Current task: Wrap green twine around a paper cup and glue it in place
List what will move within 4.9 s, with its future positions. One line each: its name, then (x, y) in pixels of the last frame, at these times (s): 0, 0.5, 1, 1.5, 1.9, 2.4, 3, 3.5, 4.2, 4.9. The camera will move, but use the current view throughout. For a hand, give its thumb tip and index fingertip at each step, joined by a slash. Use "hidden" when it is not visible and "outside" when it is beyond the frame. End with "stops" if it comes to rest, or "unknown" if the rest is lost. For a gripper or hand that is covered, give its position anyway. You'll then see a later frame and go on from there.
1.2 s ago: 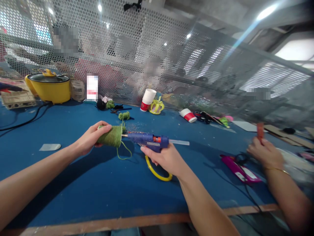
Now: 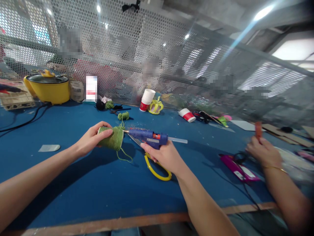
paper cup wrapped in green twine: (111, 138) (111, 137) (111, 137) (112, 137) (112, 138) (111, 136) (111, 135) (111, 137) (112, 135) (115, 144)
blue hot glue gun: (148, 137) (149, 138) (150, 139) (150, 137) (149, 136) (149, 139) (155, 123) (154, 126) (153, 130) (153, 130)
left hand: (113, 130)/(112, 131) (112, 128)/(111, 130) (112, 127)/(111, 130) (113, 129)/(112, 130) (114, 131)/(112, 130) (111, 126)/(110, 129) (112, 126)/(111, 130) (112, 127)/(113, 132) (114, 127)/(112, 131) (118, 136)/(117, 137)
right hand: (142, 144)/(148, 152) (142, 144)/(148, 153) (142, 146)/(146, 153) (143, 144)/(150, 153) (143, 142)/(151, 153) (142, 145)/(148, 153) (150, 126)/(153, 134) (139, 130)/(138, 132) (123, 146)/(125, 146) (128, 139)/(128, 142)

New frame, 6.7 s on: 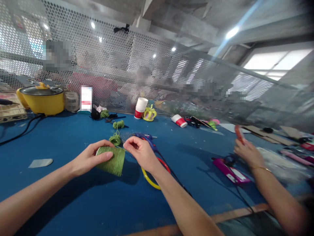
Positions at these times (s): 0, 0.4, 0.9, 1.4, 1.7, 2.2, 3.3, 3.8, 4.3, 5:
paper cup wrapped in green twine: (111, 160) (111, 160) (111, 160) (109, 157) (108, 152) (111, 154) (116, 173) (114, 171) (114, 161) (110, 153)
blue hot glue gun: (147, 138) (147, 138) (147, 138) (147, 138) (147, 138) (147, 138) (147, 138) (147, 138) (146, 137) (144, 149)
left hand: (114, 152)/(115, 150) (113, 152)/(114, 149) (113, 152)/(114, 150) (109, 147)/(113, 147) (108, 144)/(110, 142) (114, 167)/(114, 142) (113, 185)/(127, 157) (112, 180)/(123, 160) (111, 167)/(118, 154) (109, 159)/(114, 146)
right hand: (123, 144)/(125, 148) (123, 143)/(126, 148) (123, 143)/(126, 148) (123, 143)/(125, 148) (123, 144)/(122, 148) (122, 147)/(122, 150) (118, 150)/(114, 148) (133, 137)/(126, 134) (148, 144)/(148, 141) (141, 157)/(146, 163)

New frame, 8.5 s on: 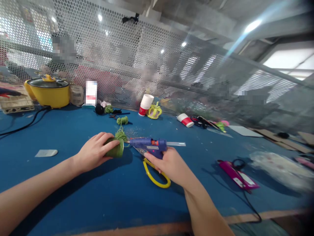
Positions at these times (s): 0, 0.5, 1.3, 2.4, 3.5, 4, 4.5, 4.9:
paper cup wrapped in green twine: (114, 148) (114, 148) (113, 148) (114, 148) (114, 149) (116, 156) (116, 157) (116, 162)
blue hot glue gun: (148, 145) (147, 146) (149, 147) (147, 144) (148, 134) (155, 137) stops
left hand: (112, 155)/(119, 143) (111, 154)/(119, 142) (112, 154)/(118, 141) (112, 155)/(118, 143) (114, 157)/(120, 143) (117, 165)/(123, 147) (117, 171)/(121, 146) (117, 175)/(122, 150)
right hand: (145, 152)/(149, 159) (144, 154)/(147, 157) (145, 153)/(147, 157) (144, 151)/(147, 156) (147, 132)/(147, 136) (130, 146)/(123, 144) (127, 146)/(125, 146) (129, 140)/(127, 142)

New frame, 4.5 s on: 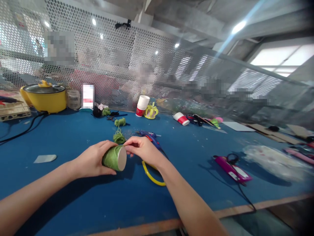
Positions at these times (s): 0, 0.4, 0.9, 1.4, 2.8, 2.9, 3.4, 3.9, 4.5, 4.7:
paper cup wrapped in green twine: (114, 158) (115, 163) (115, 163) (115, 160) (113, 147) (113, 146) (114, 151) (115, 156) (113, 155) (113, 155)
left hand: (116, 172)/(119, 147) (116, 176)/(121, 151) (118, 176)/(121, 153) (119, 172)/(121, 149) (119, 159)/(114, 141) (119, 157)/(114, 141) (118, 161)/(117, 139) (120, 170)/(121, 143) (116, 161)/(118, 143) (113, 160)/(118, 143)
right hand: (124, 147)/(123, 147) (126, 141)/(125, 142) (126, 141)/(125, 143) (125, 142)/(124, 144) (121, 145)/(120, 148) (121, 146)/(120, 148) (131, 141)/(126, 134) (125, 146)/(121, 146) stops

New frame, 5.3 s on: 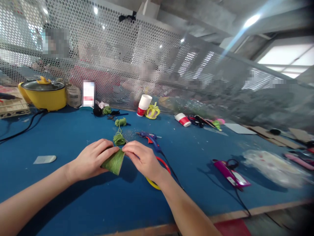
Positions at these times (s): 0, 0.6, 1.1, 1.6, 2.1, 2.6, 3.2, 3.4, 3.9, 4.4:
paper cup wrapped in green twine: (113, 161) (113, 159) (118, 155) (120, 157) (116, 160) (111, 163) (111, 158) (112, 158) (111, 147) (114, 157)
left hand: (111, 162)/(119, 149) (111, 161)/(118, 148) (117, 167)/(129, 141) (119, 167)/(129, 145) (120, 177)/(122, 146) (114, 172)/(118, 152) (116, 165)/(114, 148) (116, 167)/(115, 149) (115, 156)/(112, 138) (113, 167)/(119, 141)
right hand: (127, 152)/(121, 152) (127, 152)/(120, 150) (131, 146)/(126, 145) (130, 146)/(125, 146) (126, 149)/(122, 150) (125, 155)/(119, 153) (122, 152)/(116, 148) (120, 153)/(117, 149) (123, 146)/(122, 144) (120, 152)/(121, 153)

